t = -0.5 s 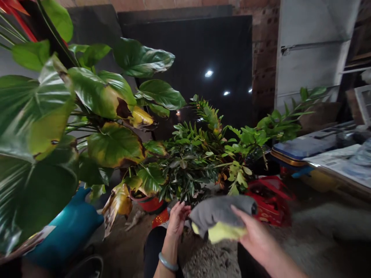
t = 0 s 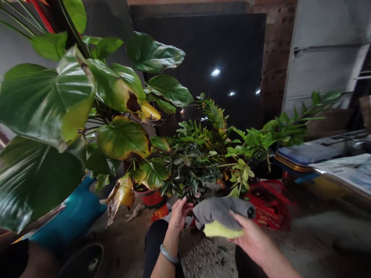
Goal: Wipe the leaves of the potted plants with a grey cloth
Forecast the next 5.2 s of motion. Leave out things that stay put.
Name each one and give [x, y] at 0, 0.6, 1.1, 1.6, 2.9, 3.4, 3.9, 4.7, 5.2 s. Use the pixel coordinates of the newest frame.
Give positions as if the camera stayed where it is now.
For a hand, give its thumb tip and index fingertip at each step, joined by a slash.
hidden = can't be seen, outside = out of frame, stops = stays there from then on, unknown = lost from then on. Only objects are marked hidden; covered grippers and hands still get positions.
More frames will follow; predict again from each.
grey and yellow cleaning cloth: [221, 215] [216, 185] [204, 197] [205, 211] [216, 186] [182, 184] [177, 193] [179, 186] [190, 179]
left hand: [186, 197]/[185, 201] [183, 194]/[187, 196] [180, 193]/[186, 199] unknown
right hand: [226, 211]/[226, 212] [219, 187]/[218, 185] [210, 201]/[213, 197] [212, 207]/[211, 204] [215, 188]/[210, 179] [182, 191]/[186, 182] [180, 197]/[184, 189] [179, 198]/[185, 197] [188, 195]/[194, 193]

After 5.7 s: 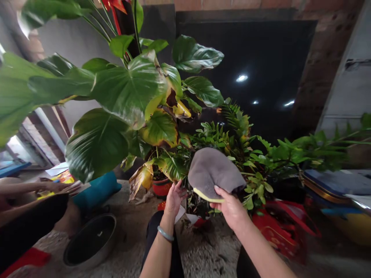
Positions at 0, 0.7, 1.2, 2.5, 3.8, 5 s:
grey and yellow cleaning cloth: [214, 175] [215, 211] [227, 208] [277, 223] [262, 204] [239, 220]
left hand: [174, 182]/[182, 180] [185, 185]/[184, 185] [199, 192]/[197, 186] [206, 202]/[204, 201] [206, 201]/[207, 201] [207, 204]/[208, 208]
right hand: [213, 189]/[215, 189] [223, 205]/[221, 207] [232, 200]/[231, 204] [286, 229]/[289, 227] [261, 210]/[264, 209] [245, 218]/[247, 218]

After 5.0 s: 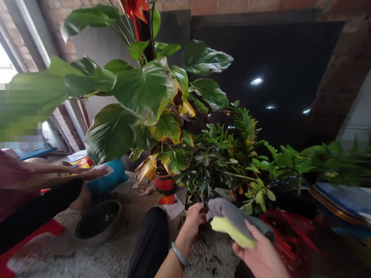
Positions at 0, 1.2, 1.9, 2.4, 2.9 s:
grey and yellow cleaning cloth: [233, 220] [242, 202] [215, 170] [208, 168] [197, 179]
left hand: [205, 202]/[205, 205] [185, 193]/[184, 191] [183, 184]/[185, 181] [173, 180]/[183, 184] [170, 180]/[180, 183]
right hand: [240, 219]/[241, 218] [252, 203]/[249, 202] [213, 178]/[215, 172] [208, 175]/[212, 171] [202, 182]/[205, 178]

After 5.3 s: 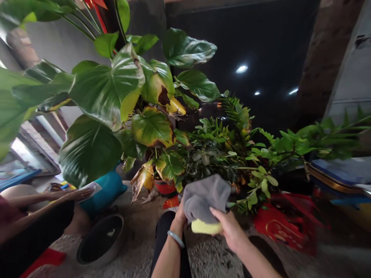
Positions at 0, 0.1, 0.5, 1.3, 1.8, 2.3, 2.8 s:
grey and yellow cleaning cloth: [206, 202] [207, 210] [215, 203] [240, 158] [256, 170] [272, 178] [254, 173]
left hand: [193, 194]/[192, 193] [194, 195]/[192, 195] [196, 191]/[205, 195] [197, 193]/[196, 193] [207, 196]/[206, 189] stops
right hand: [210, 203]/[211, 203] [214, 214]/[215, 213] [226, 209]/[227, 204] [245, 164]/[243, 164] [262, 176]/[263, 171] [278, 186]/[279, 180] [255, 183]/[254, 180]

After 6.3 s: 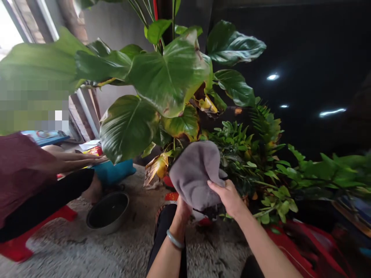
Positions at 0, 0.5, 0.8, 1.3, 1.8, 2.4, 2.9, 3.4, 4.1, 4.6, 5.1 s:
grey and yellow cleaning cloth: [197, 175] [197, 180] [208, 227] [220, 226] [237, 200] [243, 220] [267, 218] [271, 198] [233, 224] [213, 214] [197, 207]
right hand: [208, 185]/[206, 182] [210, 184]/[208, 180] [208, 220]/[205, 218] [225, 220]/[225, 218] [244, 199]/[243, 202] [254, 216]/[253, 220] [272, 219]/[271, 223] [275, 202]/[274, 203] [247, 211]/[243, 213] [224, 203]/[222, 203] [204, 198]/[204, 196]

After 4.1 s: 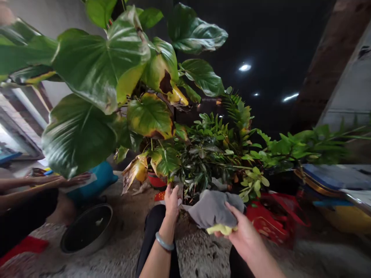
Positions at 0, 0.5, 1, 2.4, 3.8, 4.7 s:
grey and yellow cleaning cloth: [216, 211] [197, 207] [181, 204] [229, 238] [230, 224] [251, 158]
left hand: [177, 185]/[172, 180] [181, 186]/[180, 182] unknown
right hand: [226, 196]/[224, 199] [205, 194]/[204, 195] [186, 193]/[188, 192] [238, 237]/[225, 224] [239, 236]/[231, 230] [256, 166]/[252, 165]

